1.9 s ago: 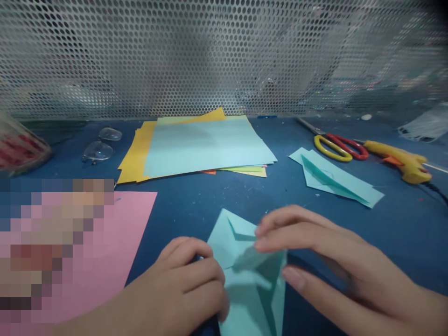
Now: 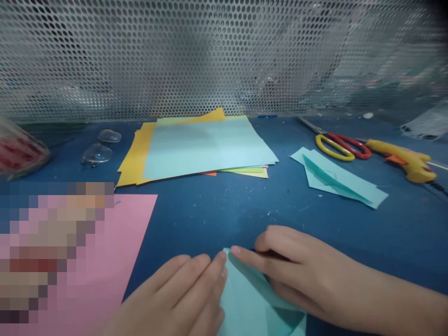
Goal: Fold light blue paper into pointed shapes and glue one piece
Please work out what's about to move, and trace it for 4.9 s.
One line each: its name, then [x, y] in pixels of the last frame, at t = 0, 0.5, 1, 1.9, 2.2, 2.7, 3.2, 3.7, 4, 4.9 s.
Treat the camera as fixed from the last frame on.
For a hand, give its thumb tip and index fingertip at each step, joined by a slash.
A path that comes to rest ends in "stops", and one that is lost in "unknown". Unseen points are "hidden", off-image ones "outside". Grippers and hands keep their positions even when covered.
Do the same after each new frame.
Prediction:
left hand: [234, 315]/[234, 265] [224, 299]/[230, 269] unknown
right hand: [264, 262]/[234, 256] [272, 277]/[233, 260] [274, 272]/[240, 257] [295, 285]/[246, 266] [283, 287]/[247, 271] [298, 272]/[275, 283] [267, 275]/[254, 266] [269, 274]/[238, 262] [274, 274]/[242, 266] [300, 280]/[256, 277]

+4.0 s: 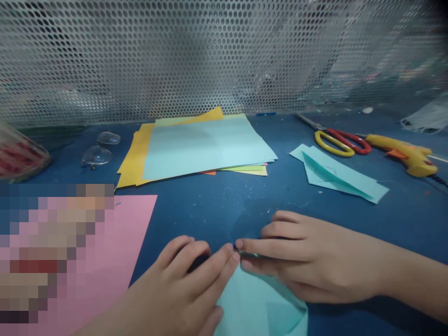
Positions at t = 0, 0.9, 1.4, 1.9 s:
left hand: [228, 304]/[237, 273] [227, 299]/[245, 261] [228, 297]/[245, 258] [231, 295]/[243, 261]
right hand: [274, 271]/[242, 264] [300, 276]/[256, 274] [304, 290]/[260, 278] [279, 274]/[291, 288]

